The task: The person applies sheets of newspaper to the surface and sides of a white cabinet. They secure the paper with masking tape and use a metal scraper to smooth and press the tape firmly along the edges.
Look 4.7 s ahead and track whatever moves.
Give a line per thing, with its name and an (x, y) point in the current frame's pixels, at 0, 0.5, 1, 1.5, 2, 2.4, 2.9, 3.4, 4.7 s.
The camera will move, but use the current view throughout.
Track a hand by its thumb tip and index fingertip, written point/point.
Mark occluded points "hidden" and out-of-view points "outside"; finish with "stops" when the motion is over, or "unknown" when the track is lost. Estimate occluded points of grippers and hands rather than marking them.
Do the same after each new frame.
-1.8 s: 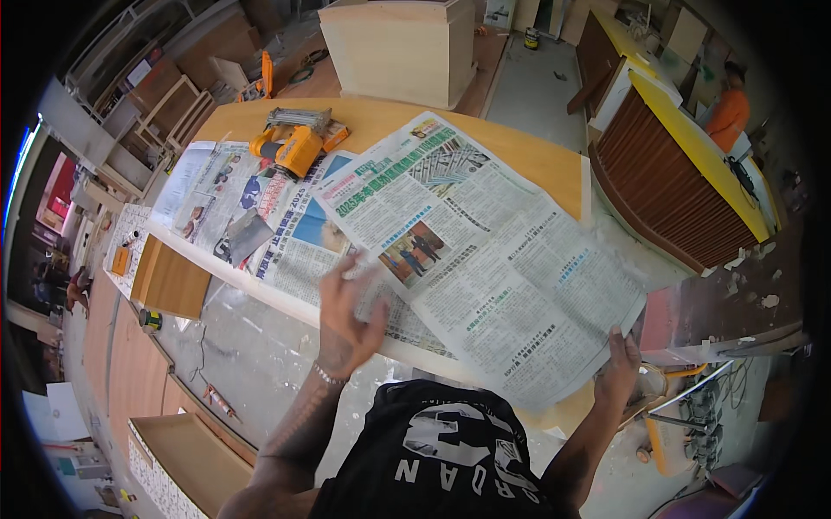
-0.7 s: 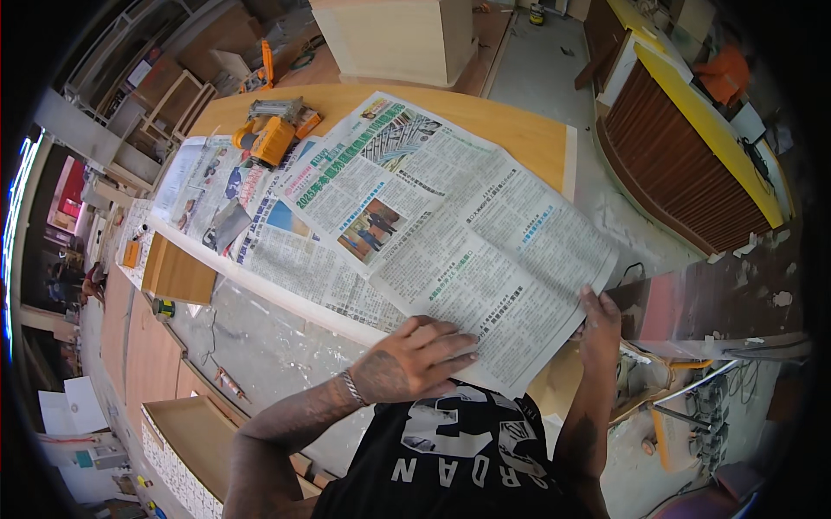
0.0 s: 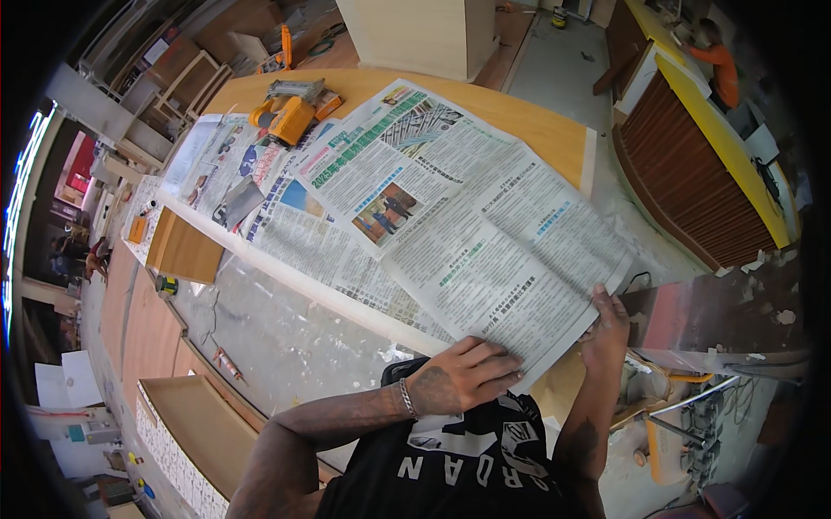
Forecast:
newspaper sheet with green headline: (457, 223) (457, 227) (459, 205) (445, 218) (568, 140) (589, 136) (575, 170) (463, 216) (578, 152)
bundle of black-and-white newspaper pages: hidden hidden (512, 322) (483, 294) (452, 265) (482, 251) (449, 232) (381, 167) (417, 240)
roll of masking tape: hidden hidden hidden (660, 254) hidden hidden hidden (530, 298) hidden
left hand: (495, 388)/(514, 372) (497, 378)/(492, 368) (441, 272)/(435, 267) (515, 358)/(501, 335) (407, 264)/(366, 244) (415, 240)/(379, 219) (335, 239)/(318, 221) (361, 214)/(349, 205) (474, 355)/(463, 299)
right hand: (599, 281)/(593, 282) (616, 288)/(595, 288) (621, 294)/(618, 279) (625, 272)/(615, 243) (666, 171)/(664, 161) (699, 173)/(685, 174) (649, 259)/(647, 249) (515, 343)/(516, 337) (672, 279)/(665, 267)

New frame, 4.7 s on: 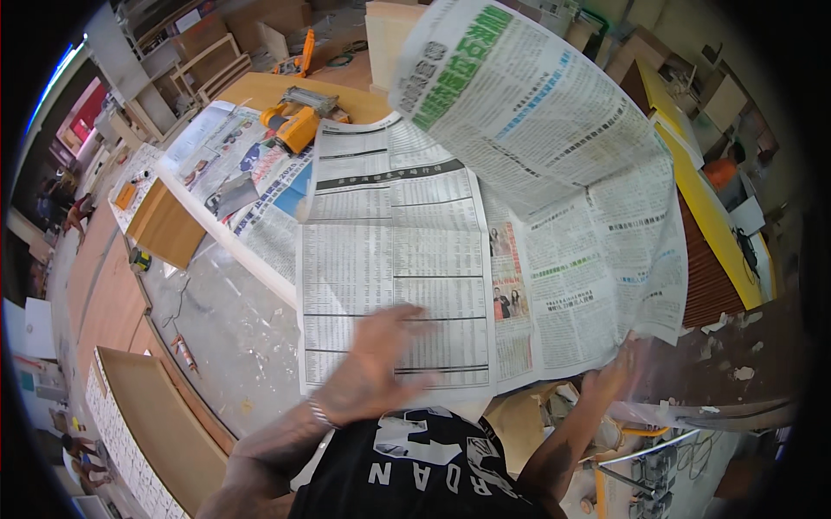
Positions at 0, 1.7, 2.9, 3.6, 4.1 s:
newspaper sheet with green headline: (558, 208) (471, 252) (445, 255) (440, 261) (512, 271)
bundle of black-and-white newspaper pages: (393, 266) (214, 116) (233, 132) (241, 123) (241, 123)
roll of masking tape: hidden hidden hidden (557, 354) (586, 362)
left hand: (431, 378)/(428, 325) (183, 168)/(187, 163) (173, 175)/(167, 167) (407, 245)/(409, 204) (445, 236)/(426, 203)
right hand: (630, 333)/(625, 323) (584, 403)/(596, 389) (553, 352)/(556, 350) (527, 351)/(532, 353) (535, 381)/(561, 356)

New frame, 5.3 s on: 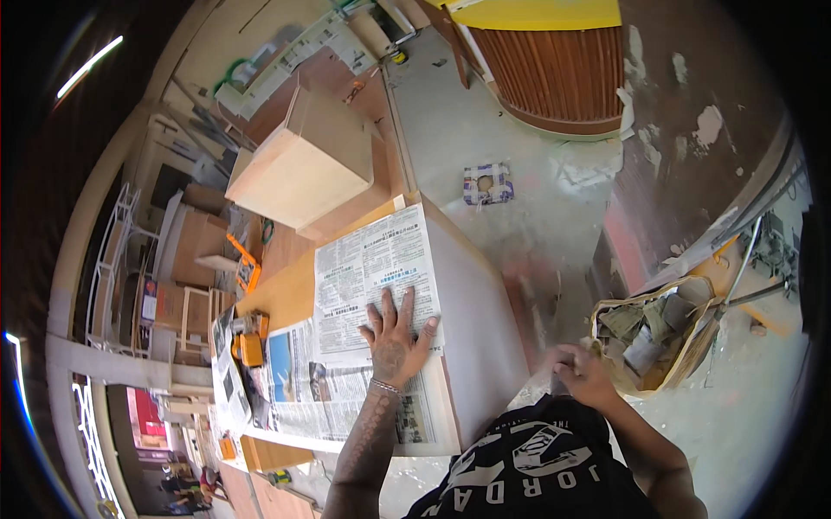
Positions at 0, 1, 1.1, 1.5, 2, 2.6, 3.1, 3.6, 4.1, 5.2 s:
newspaper sheet with green headline: (377, 282) (353, 281) (354, 282) (346, 294) (334, 313) (303, 329) (328, 307) (341, 300) (348, 290) (341, 300)
roll of masking tape: (587, 350) (590, 342) (589, 343) (591, 343) (550, 334) (336, 395) (344, 409) stops
left hand: (430, 317)/(407, 289) (409, 299)/(383, 277) (410, 299)/(383, 276) unknown
right hand: (556, 366)/(563, 350) (566, 352)/(569, 336) (565, 352)/(569, 338) (570, 351)/(573, 336) (541, 345)/(533, 321) (352, 420)/(319, 406) (409, 328)/(410, 295) (403, 348)/(408, 315) (404, 344)/(408, 311) (405, 353)/(392, 325)

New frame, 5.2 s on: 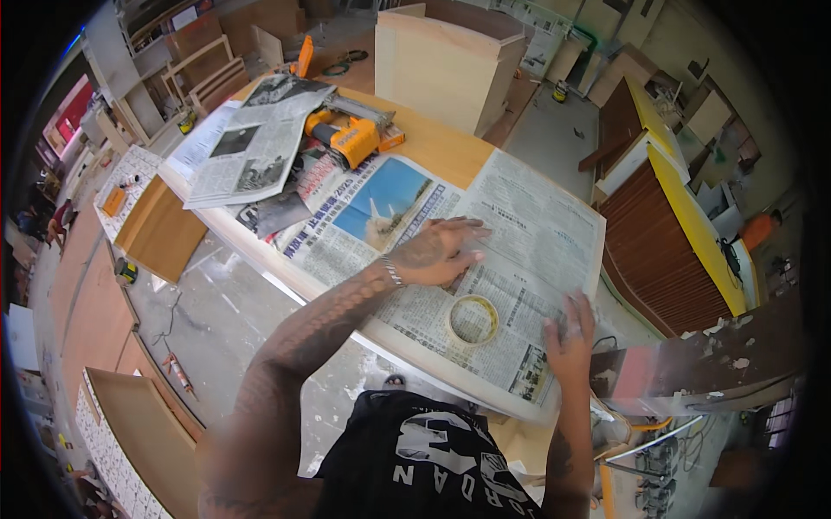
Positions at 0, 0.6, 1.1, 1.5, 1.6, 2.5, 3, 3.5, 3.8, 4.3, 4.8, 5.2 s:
roll of masking tape: (471, 320) (470, 336) (526, 403) (532, 460) (496, 508) outside outside outside outside (457, 514) (463, 513) (473, 511)
left hand: (478, 256)/(484, 231) (443, 341)/(449, 329) (507, 378)/(505, 374) (586, 299)/(588, 307) (605, 231)/(606, 236) (591, 205)/(587, 202) (595, 207)/(592, 204) (593, 210)/(591, 206) (594, 203)/(593, 194) (598, 229)/(604, 209) (555, 367)/(580, 337) (456, 194)/(444, 179)
right hand: (554, 317)/(571, 292) (464, 367)/(469, 357) (491, 425)/(505, 412) (512, 475)/(520, 465) (482, 516)/(484, 511) outside outside outside outside outside outside outside/(466, 518)

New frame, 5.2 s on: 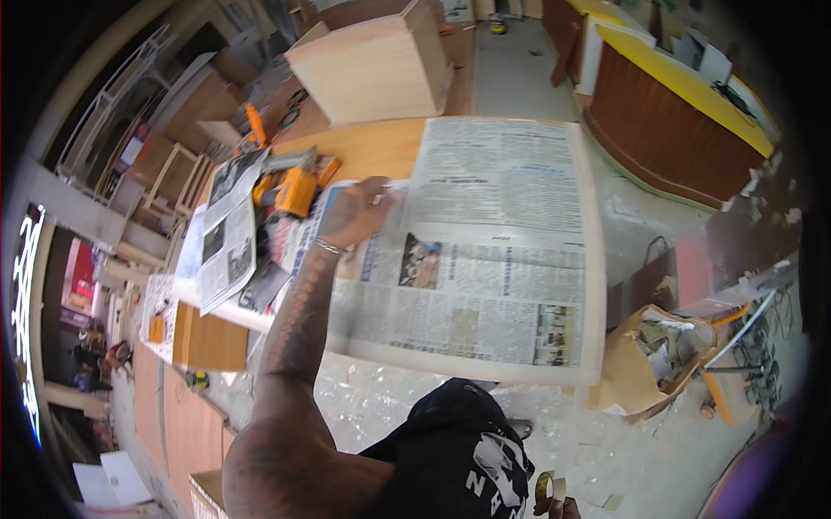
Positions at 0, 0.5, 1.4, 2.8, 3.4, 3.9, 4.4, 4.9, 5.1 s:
roll of masking tape: (549, 492) (556, 486) outside hidden (718, 497) (722, 371) (798, 307) (729, 217) (691, 219)
flat metal scraper: (264, 287) (259, 287) (580, 257) hidden (458, 261) (404, 309) stops
left hand: (398, 190)/(386, 180) (276, 286)/(262, 256) (582, 238)/(580, 212) (594, 244)/(597, 238) (452, 241)/(429, 214) (573, 327)/(559, 264) (621, 414)/(632, 398) (444, 308)/(444, 305) (414, 276)/(407, 276)
right hand: (558, 501)/(547, 501) (561, 488)/(554, 493) outside/(560, 517) (757, 351)/(757, 329) (718, 490)/(728, 480) (722, 389)/(723, 361) unknown

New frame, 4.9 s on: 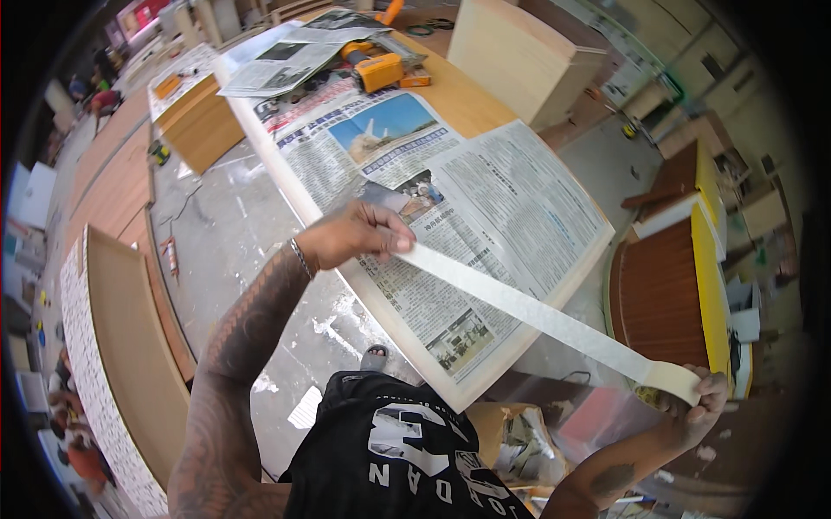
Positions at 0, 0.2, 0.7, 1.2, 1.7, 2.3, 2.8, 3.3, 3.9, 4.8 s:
roll of masking tape: (667, 387) (636, 363) (569, 355) (577, 358) (560, 366) (568, 364) (560, 364) (559, 365) (559, 366) (581, 363)
flat metal scraper: (380, 200) (380, 200) (380, 200) (380, 200) (380, 200) (380, 200) (380, 200) (380, 200) (364, 209) (553, 309)
left hand: (407, 241)/(407, 241) (407, 199)/(402, 195) (423, 167)/(403, 147) (410, 176)/(392, 147) (412, 170)/(402, 143) (407, 172)/(407, 171) (526, 315)/(517, 275) (508, 288)/(518, 253) (371, 208)/(335, 196) (532, 308)/(527, 298)
right hand: (695, 422)/(698, 385) (653, 391)/(659, 363) (567, 369)/(571, 350) (571, 369)/(575, 352) (557, 365)/(554, 352) (563, 360)/(559, 347) (558, 360)/(553, 347) (556, 362)/(551, 350) (557, 364)/(553, 353) (573, 363)/(573, 354)

